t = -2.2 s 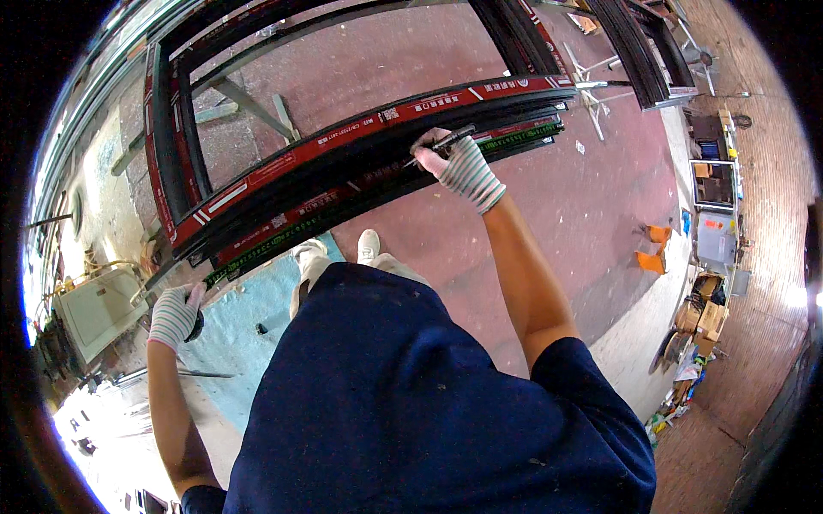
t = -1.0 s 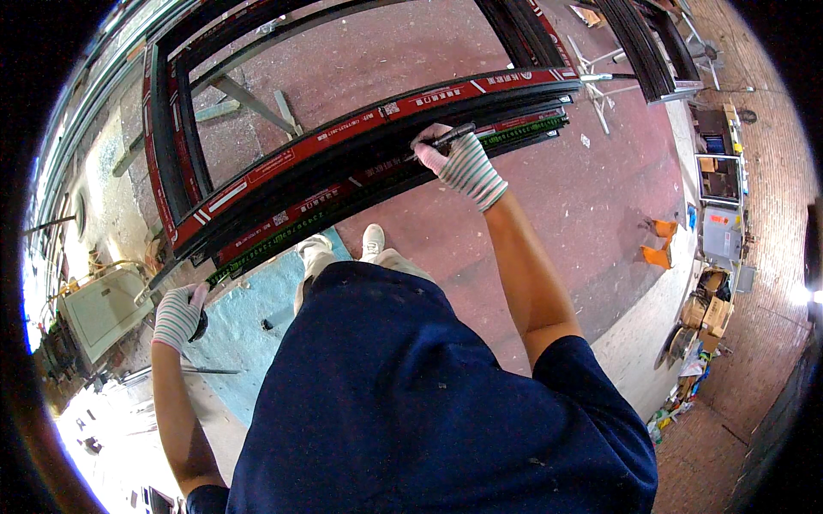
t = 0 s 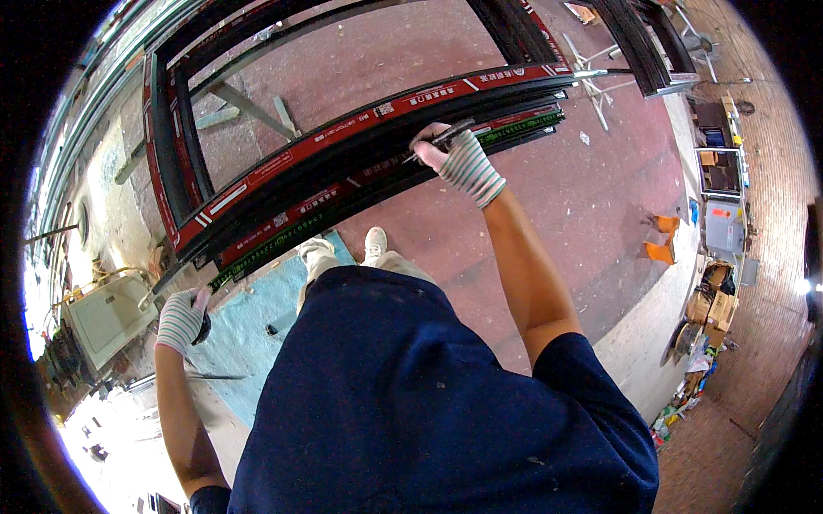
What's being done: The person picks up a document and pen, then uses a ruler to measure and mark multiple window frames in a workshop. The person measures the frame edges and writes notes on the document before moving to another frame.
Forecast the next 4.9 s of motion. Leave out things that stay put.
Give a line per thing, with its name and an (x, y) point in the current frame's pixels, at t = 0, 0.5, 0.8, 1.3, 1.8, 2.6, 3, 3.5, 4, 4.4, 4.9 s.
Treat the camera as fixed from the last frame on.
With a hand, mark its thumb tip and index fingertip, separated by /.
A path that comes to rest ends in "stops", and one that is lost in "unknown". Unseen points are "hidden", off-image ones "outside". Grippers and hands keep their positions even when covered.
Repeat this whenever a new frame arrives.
black tape measure with green blade: (202, 328) (234, 347) (314, 272) (490, 229) (531, 168) (517, 144) (511, 145) (507, 145) (485, 227) (470, 286) (521, 370)
black pen: (444, 136) (594, 216) (559, 211) (511, 206) (545, 159) (523, 143) (515, 145) (511, 143) (485, 215) (469, 285) (519, 376)
left hand: (206, 291)/(202, 303) (239, 318)/(243, 333) (281, 235)/(314, 245) (119, 304)/(134, 281) (265, 243)/(293, 245) (263, 227)/(297, 240) (260, 228)/(293, 241) (259, 227)/(291, 239) (273, 265)/(296, 271) (353, 333)/(358, 326) (361, 354)/(356, 351)
right hand: (417, 148)/(418, 148) (581, 178)/(601, 164) (324, 270)/(332, 211) (489, 226)/(494, 196) (531, 170)/(529, 150) (503, 145)/(519, 128) (498, 143)/(516, 125) (495, 140)/(512, 123) (475, 225)/(480, 211) (463, 292)/(473, 282) (519, 364)/(517, 372)

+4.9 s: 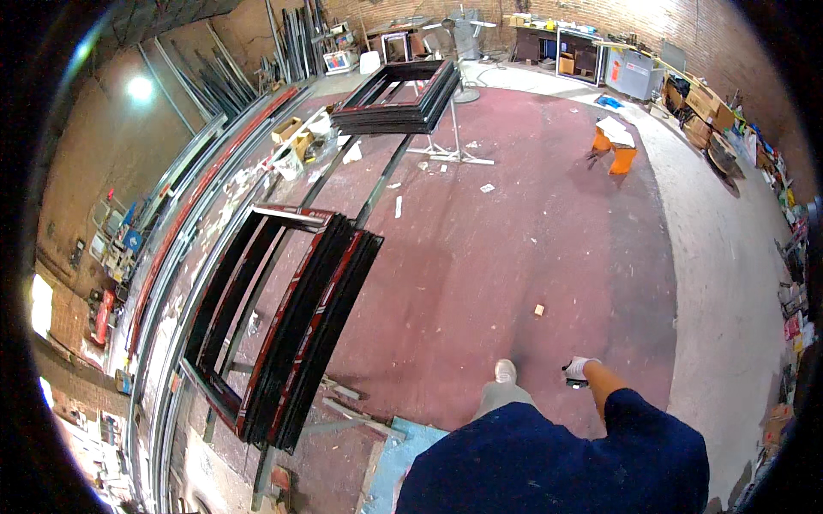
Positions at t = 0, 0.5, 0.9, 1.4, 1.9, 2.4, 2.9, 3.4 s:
black tape measure with green blade: (572, 378) (609, 363) (616, 322) (601, 281) (567, 223) (535, 177) (533, 181) (538, 189)
black pen: (576, 383) (610, 369) (617, 330) hidden hidden hidden hidden hidden
large black window frames with red tape: (257, 311) (257, 311) (257, 311) (257, 311) (257, 311) (264, 300) (269, 307) (272, 297)
left hand: (414, 466)/(417, 468) (469, 339)/(465, 344) (467, 303)/(459, 309) (487, 176)/(480, 182) (446, 192)/(441, 199) (318, 300)/(289, 287) (322, 310)/(298, 307) (328, 309)/(304, 305)
right hand: (563, 375)/(573, 382) (603, 362)/(610, 361) (610, 319)/(616, 322) (591, 275)/(595, 279) (595, 196)/(599, 198) (526, 175)/(529, 172) (524, 185)/(526, 181) (521, 195)/(522, 194)

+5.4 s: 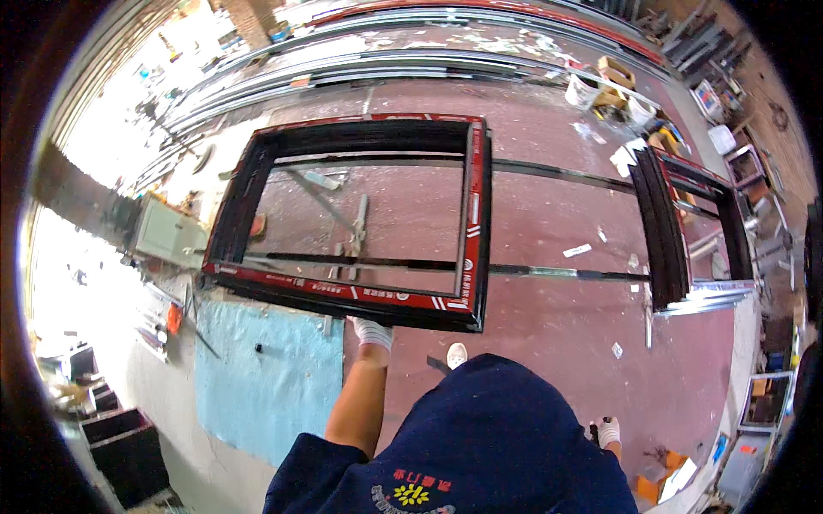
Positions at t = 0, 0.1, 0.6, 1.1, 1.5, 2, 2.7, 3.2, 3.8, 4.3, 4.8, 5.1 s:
black tape measure with green blade: (601, 428) (597, 434) (592, 452) outside (600, 487) (645, 488) (718, 445) (743, 421) (760, 402) (771, 360) (777, 324) (784, 271)
black pen: (594, 433) (590, 442) (569, 485) outside (593, 491) (659, 472) (717, 444) (742, 421) (759, 402) (775, 348) (782, 302) (784, 273)
large black window frames with red tape: (360, 211) (358, 205) (380, 216) (380, 216) hidden hidden hidden hidden hidden hidden hidden hidden
left hand: (344, 300)/(361, 284) (344, 296)/(362, 279) (398, 320)/(418, 338) (561, 378)/(553, 372) (572, 377)/(564, 366) (706, 350)/(702, 346) (706, 358)/(700, 353) (757, 327)/(754, 323) (763, 330)/(759, 329) (773, 297)/(770, 296) (765, 275)/(761, 274) (762, 267)/(759, 268)
right hand: (598, 419)/(602, 419) (592, 426)/(596, 429) (586, 448)/(592, 452) (556, 513)/outside (603, 482)/(600, 487) (649, 480)/(642, 484) (722, 438)/(717, 443) (726, 424)/(717, 433) (761, 397)/(759, 399) (769, 364)/(767, 366) (777, 322)/(776, 325) (783, 269)/(783, 272)

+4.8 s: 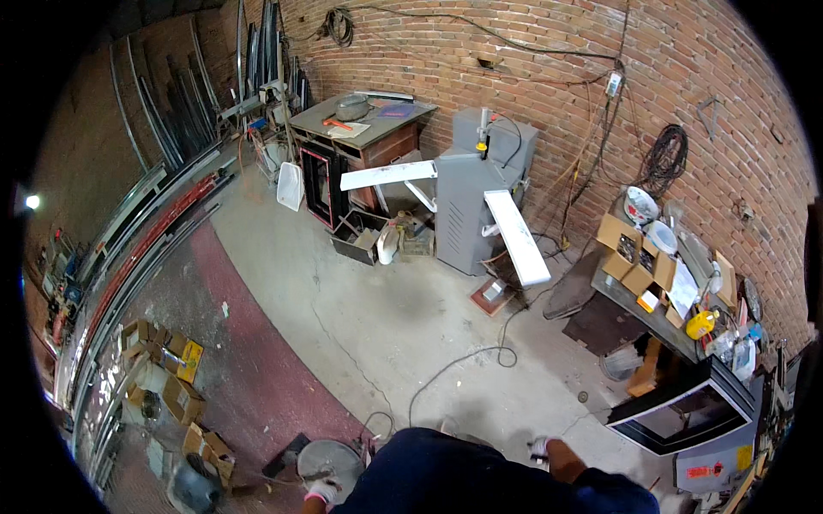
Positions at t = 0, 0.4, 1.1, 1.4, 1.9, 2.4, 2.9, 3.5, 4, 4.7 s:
black tape measure with green blade: (535, 450) (462, 311) (407, 297) (364, 252) (346, 252) (331, 222) (261, 248) (259, 207) (227, 236) (202, 289)
black pen: (493, 426) (464, 320) (388, 272) (365, 257) (343, 256) (326, 225) (291, 215) (251, 205) (227, 239) (199, 285)
small black window frames with red tape: (321, 184) (321, 184) (321, 184) (321, 184) (321, 184) (321, 184) (316, 185) (298, 207) (292, 217) (279, 227)
left hand: (341, 483)/(336, 482) (337, 455)/(338, 457) (258, 345)/(260, 348) (253, 304)/(254, 307) (241, 241)/(241, 245) (276, 186)/(278, 185) (318, 156)/(322, 151) (289, 179)/(289, 183) (273, 194)/(279, 194) (260, 207)/(267, 207)
right hand: (526, 453)/(530, 456) (453, 316)/(462, 317) (396, 300)/(400, 304) (357, 254)/(363, 258) (340, 251)/(343, 256) (329, 220)/(329, 223) (251, 246)/(263, 249) (260, 205)/(261, 210) (229, 233)/(228, 239) (207, 284)/(205, 291)

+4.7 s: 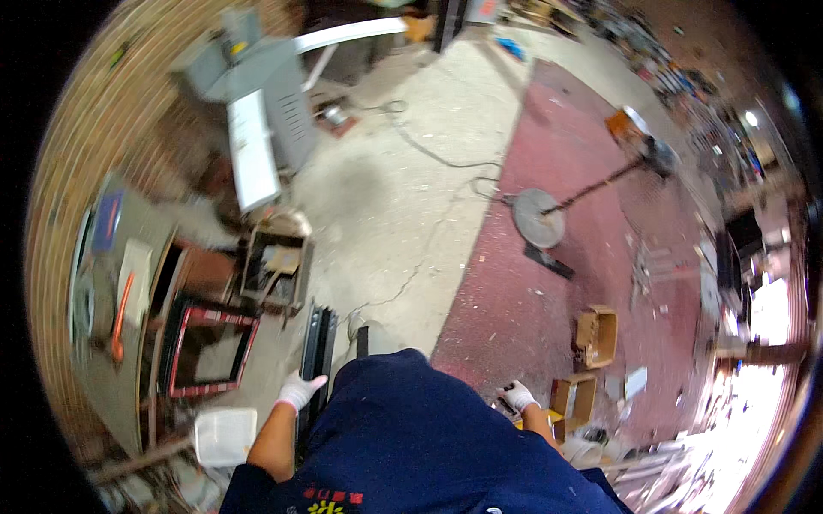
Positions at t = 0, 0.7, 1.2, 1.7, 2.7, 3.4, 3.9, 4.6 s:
black tape measure with green blade: (508, 393) (534, 315) (542, 210) (577, 134) (632, 129) (631, 171) (672, 183) (684, 200)
black pen: (505, 403) (532, 287) (541, 217) (584, 175) (628, 128) (655, 159) (670, 180) (683, 196)
small black window frames with red tape: (315, 373) (363, 240) (394, 142) (441, 100) (529, 81) (589, 106) (623, 128) (670, 160)
left hand: (326, 378)/(312, 375) (393, 207)/(365, 221) (419, 108)/(397, 125) (476, 69)/(456, 78) (561, 61)/(546, 63) (623, 93)/(613, 91) (656, 120)/(647, 117) (696, 159)/(690, 157)
right hand: (497, 392)/(504, 390) (528, 312)/(533, 317) (538, 203)/(538, 213) (575, 129)/(576, 138) (628, 123)/(629, 128) (630, 168)/(628, 172) (670, 179)/(669, 182) (684, 197)/(682, 200)

